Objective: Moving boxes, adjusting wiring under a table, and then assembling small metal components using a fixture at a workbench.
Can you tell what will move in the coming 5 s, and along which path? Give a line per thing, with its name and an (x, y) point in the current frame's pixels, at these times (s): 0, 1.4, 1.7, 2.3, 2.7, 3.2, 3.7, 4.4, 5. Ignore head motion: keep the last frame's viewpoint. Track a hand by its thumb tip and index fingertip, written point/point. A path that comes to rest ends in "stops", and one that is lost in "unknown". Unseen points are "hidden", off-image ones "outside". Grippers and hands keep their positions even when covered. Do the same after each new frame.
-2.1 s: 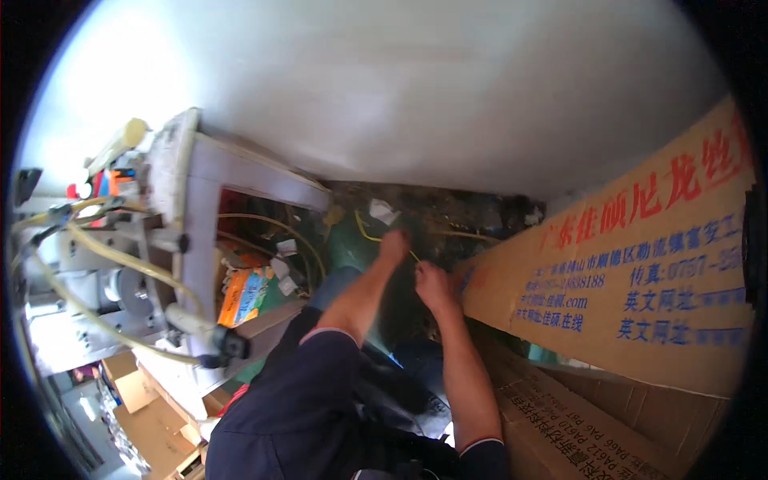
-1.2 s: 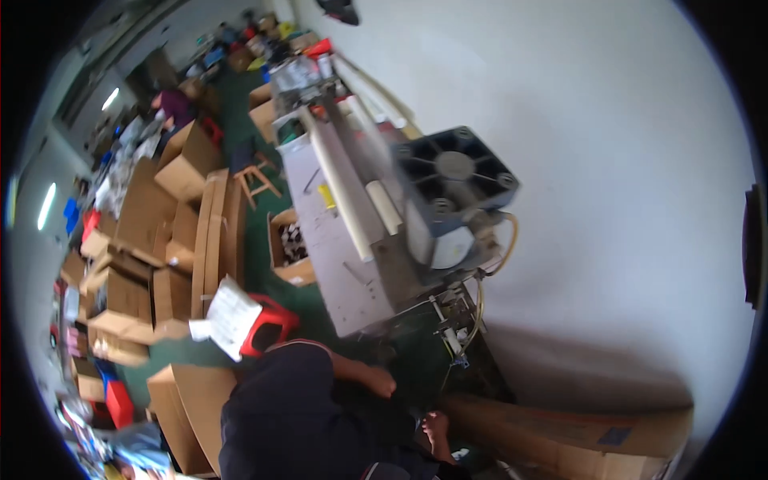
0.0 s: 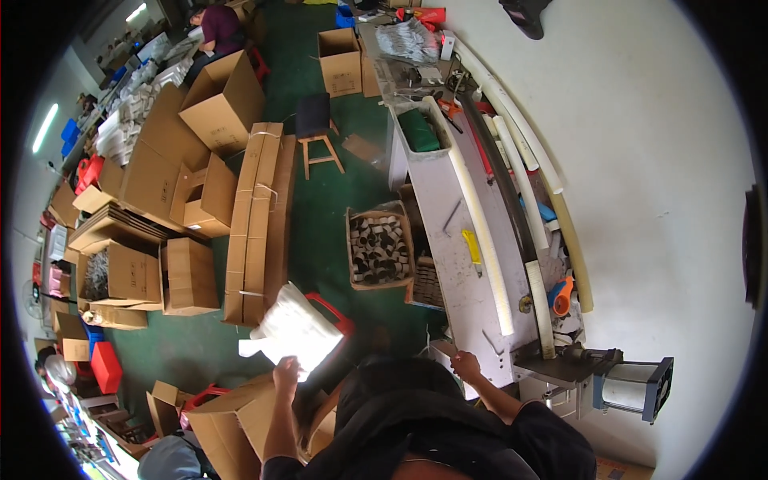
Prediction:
left hand: (297, 360)/(299, 361) (235, 215)/(237, 219) (218, 235)/(220, 238) (251, 182)/(250, 186) (267, 131)/(267, 135) (344, 90)/(346, 92) (404, 71)/(408, 71) (409, 75)/(408, 78) (408, 75)/(408, 78)
right hand: (451, 357)/(451, 361) (233, 65)/(230, 75) (235, 45)/(232, 55) (334, 30)/(331, 37) (368, 16)/(364, 19) (411, 61)/(408, 65) (411, 94)/(411, 99) (412, 88)/(412, 94) (407, 88)/(414, 93)

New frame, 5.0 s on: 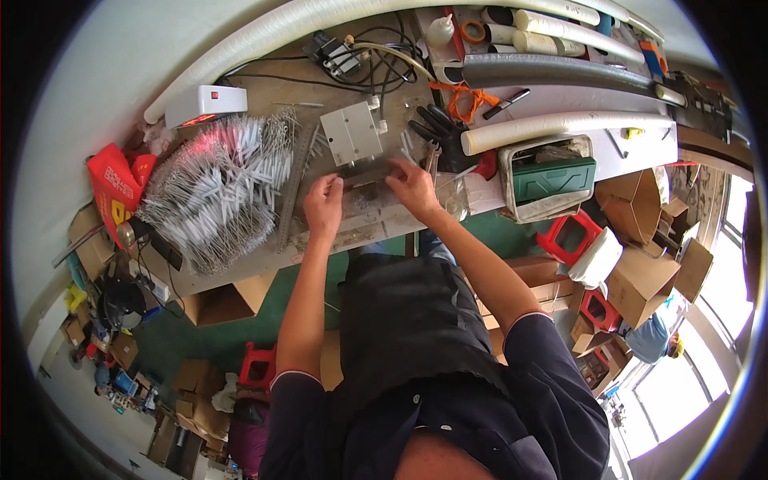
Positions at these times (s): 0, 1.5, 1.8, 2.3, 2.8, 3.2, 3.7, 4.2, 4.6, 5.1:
left hand: (340, 180)/(335, 176) (370, 190)/(339, 163) (371, 182)/(338, 154) (374, 184)/(339, 157) (365, 188)/(330, 166) (309, 182)/(304, 169) (322, 189)/(312, 171) (327, 180)/(319, 167) (371, 193)/(343, 168) (372, 194)/(342, 166)
right hand: (389, 177)/(389, 159) (384, 182)/(393, 149) (395, 158)/(411, 157) (419, 153)/(425, 153) (419, 153)/(425, 152) (416, 155)/(424, 155) (415, 152)/(425, 150) (417, 157)/(424, 159) (392, 177)/(401, 154) (378, 194)/(387, 150)

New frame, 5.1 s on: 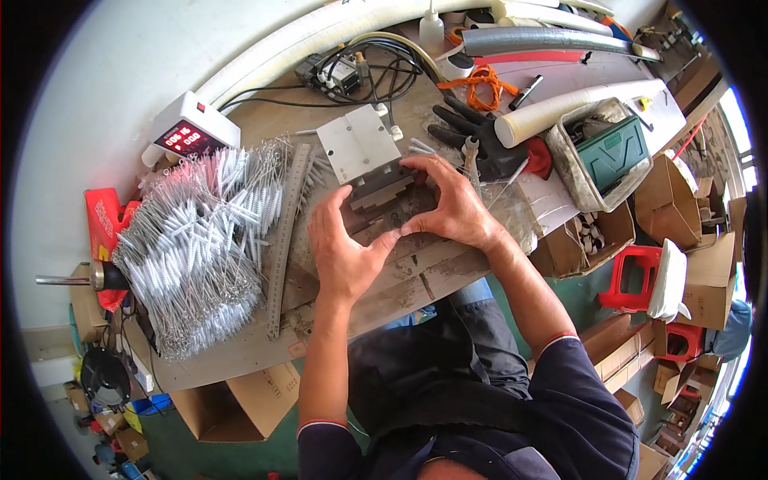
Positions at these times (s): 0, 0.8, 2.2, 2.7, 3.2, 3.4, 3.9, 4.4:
left hand: (398, 231)/(350, 187) (397, 233)/(357, 199) (359, 184)/(366, 180) (350, 191)/(374, 180) (349, 193)/(371, 182) (352, 192)/(366, 183) (377, 202)/(367, 186) (382, 207)/(367, 187)
right hand: (407, 231)/(407, 160) (407, 236)/(411, 173) (413, 189)/(421, 167) (405, 192)/(416, 167) (403, 177)/(411, 161) (400, 167)/(406, 157) (398, 163)/(406, 164) (392, 164)/(398, 161)

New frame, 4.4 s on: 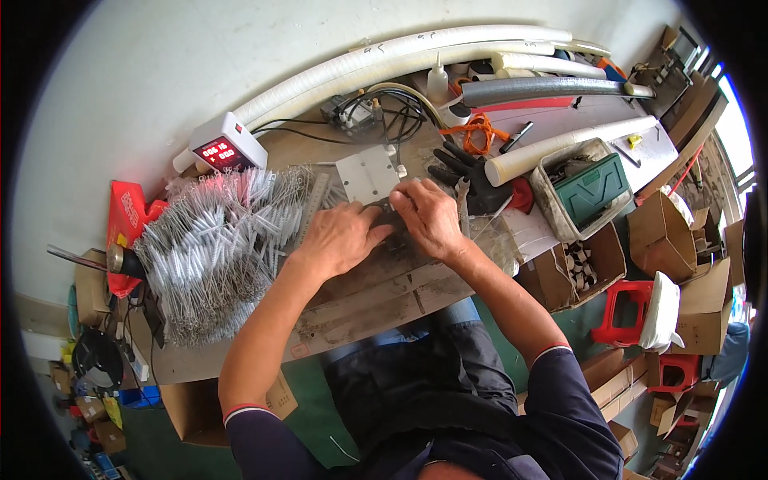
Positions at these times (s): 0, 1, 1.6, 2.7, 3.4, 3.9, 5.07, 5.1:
small bunch of white wire brushes: (427, 187) (427, 187) (427, 187) (427, 187) (433, 194) (447, 204) stops
left hand: (386, 231)/(375, 214) (389, 232)/(380, 208) (387, 235)/(375, 213) (400, 225)/(379, 211) (353, 221)/(349, 217) (327, 219)/(325, 215) (321, 210)/(320, 208) (321, 210)/(320, 208)
right hand: (397, 195)/(403, 194) (403, 190)/(407, 199) (407, 186)/(409, 197) (461, 209)/(464, 202) (439, 195)/(441, 188) (470, 219)/(466, 211) (471, 212)/(476, 203) (471, 213)/(476, 206)

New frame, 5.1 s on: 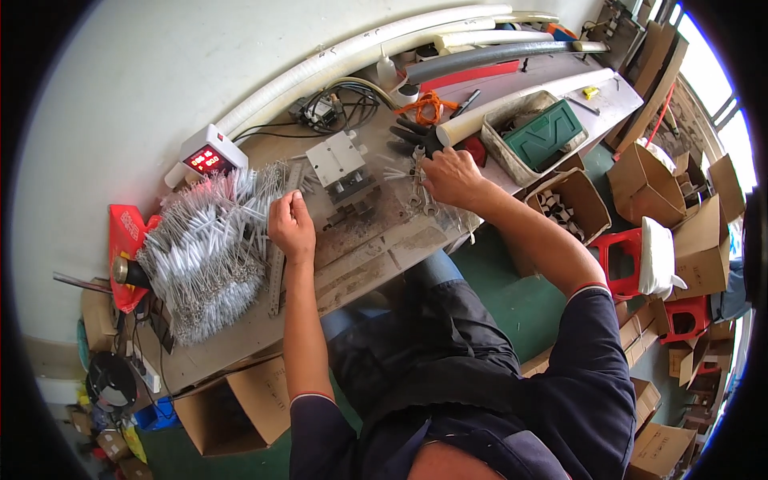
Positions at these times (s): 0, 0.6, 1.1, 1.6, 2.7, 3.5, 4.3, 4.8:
small bunch of white wire brushes: (407, 174) (392, 184) (407, 177) (409, 155) (377, 179) stops
left hand: (297, 193)/(296, 192) (308, 196)/(305, 194) (308, 203)/(306, 200) (308, 201)/(306, 199) (316, 204)/(313, 202) (337, 197)/(335, 202) (326, 190)/(337, 207) (327, 195)/(333, 209)
right hand: (430, 177)/(434, 170) (379, 175)/(384, 174) (420, 182)/(423, 178) (421, 159)/(423, 155) (382, 180)/(382, 177) stops

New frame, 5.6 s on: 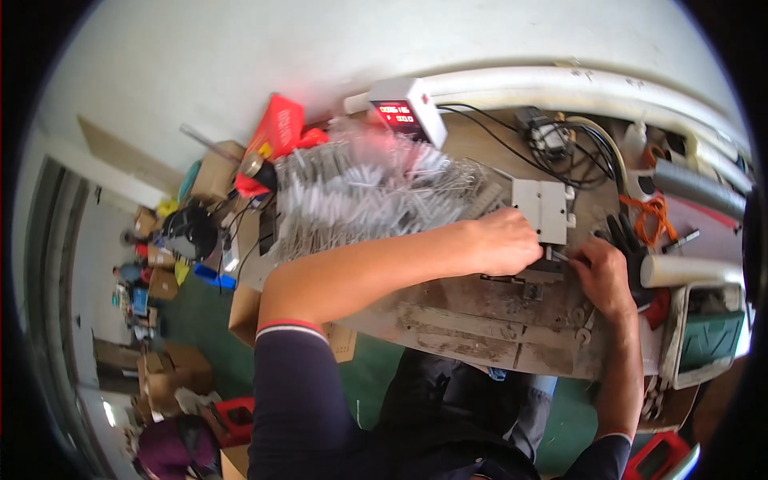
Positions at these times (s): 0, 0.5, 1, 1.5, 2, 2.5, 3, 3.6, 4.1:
small bunch of white wire brushes: (564, 258) (568, 259) (556, 255) (554, 253) (545, 249) (545, 248) (547, 249) (553, 254) (557, 259)
left hand: (517, 256)/(519, 252) (522, 257)/(522, 252) (500, 251)/(519, 247) (520, 248)/(525, 246) (513, 243)/(513, 243) (522, 245)/(519, 244) (522, 245)/(526, 245) (510, 250)/(522, 248) (515, 251)/(526, 248)
right hand: (576, 264)/(579, 259) (578, 263)/(581, 257) (569, 262)/(575, 257) (569, 260)/(573, 254) (560, 260)/(563, 256) (561, 259)/(561, 253) (561, 259)/(561, 253) (567, 261)/(571, 257) (574, 267)/(576, 265)

